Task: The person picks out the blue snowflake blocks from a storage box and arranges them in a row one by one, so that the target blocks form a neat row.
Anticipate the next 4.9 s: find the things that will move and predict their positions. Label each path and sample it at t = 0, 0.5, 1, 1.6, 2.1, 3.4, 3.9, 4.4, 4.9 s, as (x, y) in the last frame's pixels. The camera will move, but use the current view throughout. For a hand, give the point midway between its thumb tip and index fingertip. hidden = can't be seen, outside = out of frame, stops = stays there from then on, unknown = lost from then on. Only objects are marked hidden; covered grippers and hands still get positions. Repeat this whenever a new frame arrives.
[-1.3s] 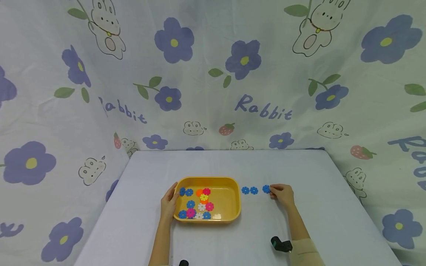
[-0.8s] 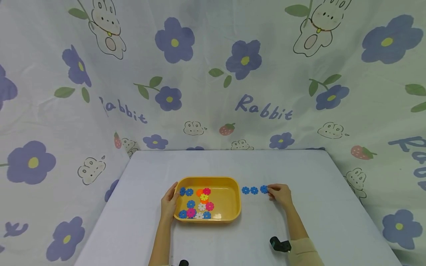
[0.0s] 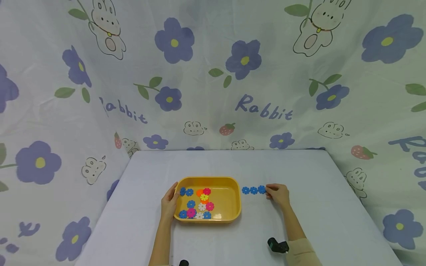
right hand: (264, 189) (267, 189) (255, 188) (210, 198) (193, 211) (180, 195) (177, 192) (178, 193) (186, 188)

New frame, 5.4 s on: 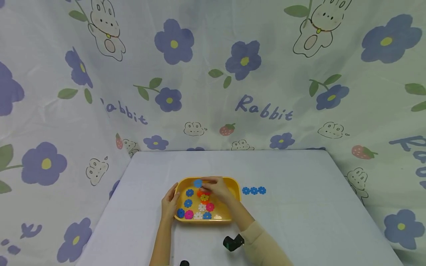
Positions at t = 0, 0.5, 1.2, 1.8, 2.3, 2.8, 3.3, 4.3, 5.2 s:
blue snowflake block: (198, 183) (214, 180) (248, 177) (270, 180) (281, 187) (278, 188) (275, 187) (272, 188) (271, 189)
right hand: (197, 183) (214, 180) (249, 179) (271, 183) (283, 188) (281, 189) (278, 188) stops

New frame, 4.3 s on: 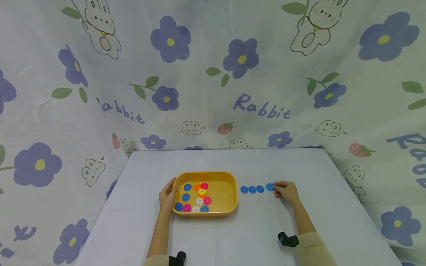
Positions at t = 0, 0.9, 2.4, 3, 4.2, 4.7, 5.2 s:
blue snowflake block: (188, 187) (188, 187) (188, 187) (188, 187) (182, 188) (180, 186) (179, 190)
right hand: (272, 187) (274, 187) (227, 177) (202, 182) (178, 191) (174, 187) (172, 188)

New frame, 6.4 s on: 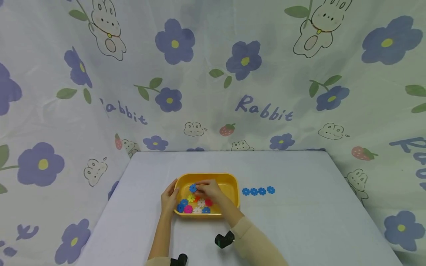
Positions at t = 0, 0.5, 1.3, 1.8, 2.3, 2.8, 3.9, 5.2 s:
blue snowflake block: (193, 188) (208, 181) (244, 174) (268, 177) (285, 181) (286, 186) (280, 188) (278, 188)
right hand: (191, 187) (207, 179) (244, 174) (270, 178) (289, 183) (289, 188) (283, 189) (282, 186)

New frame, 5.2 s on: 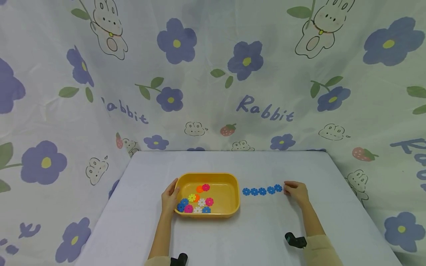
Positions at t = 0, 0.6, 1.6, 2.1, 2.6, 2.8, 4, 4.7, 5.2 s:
pink snowflake block: (189, 209) (189, 209) (189, 209) (187, 209) (182, 209) (180, 207) (197, 189) (208, 184) (204, 193)
right hand: (283, 187) (247, 182) (188, 204) (185, 210) (178, 212) (175, 213) (194, 190) (207, 185) (199, 192)

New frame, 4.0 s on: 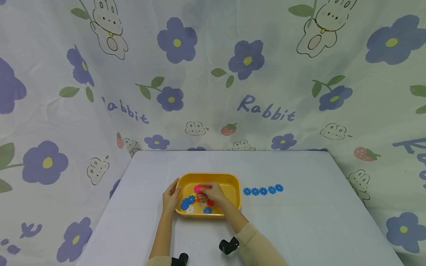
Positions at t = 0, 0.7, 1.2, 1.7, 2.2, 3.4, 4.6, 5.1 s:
pink snowflake block: (198, 189) (209, 184) (205, 192) stops
blue snowflake block: (186, 202) (186, 202) (186, 202) (186, 202) (183, 203) (185, 202) (209, 183) (226, 178)
right hand: (194, 190) (208, 184) (200, 192) (185, 202) (179, 208) (180, 202) (208, 182) (226, 178)

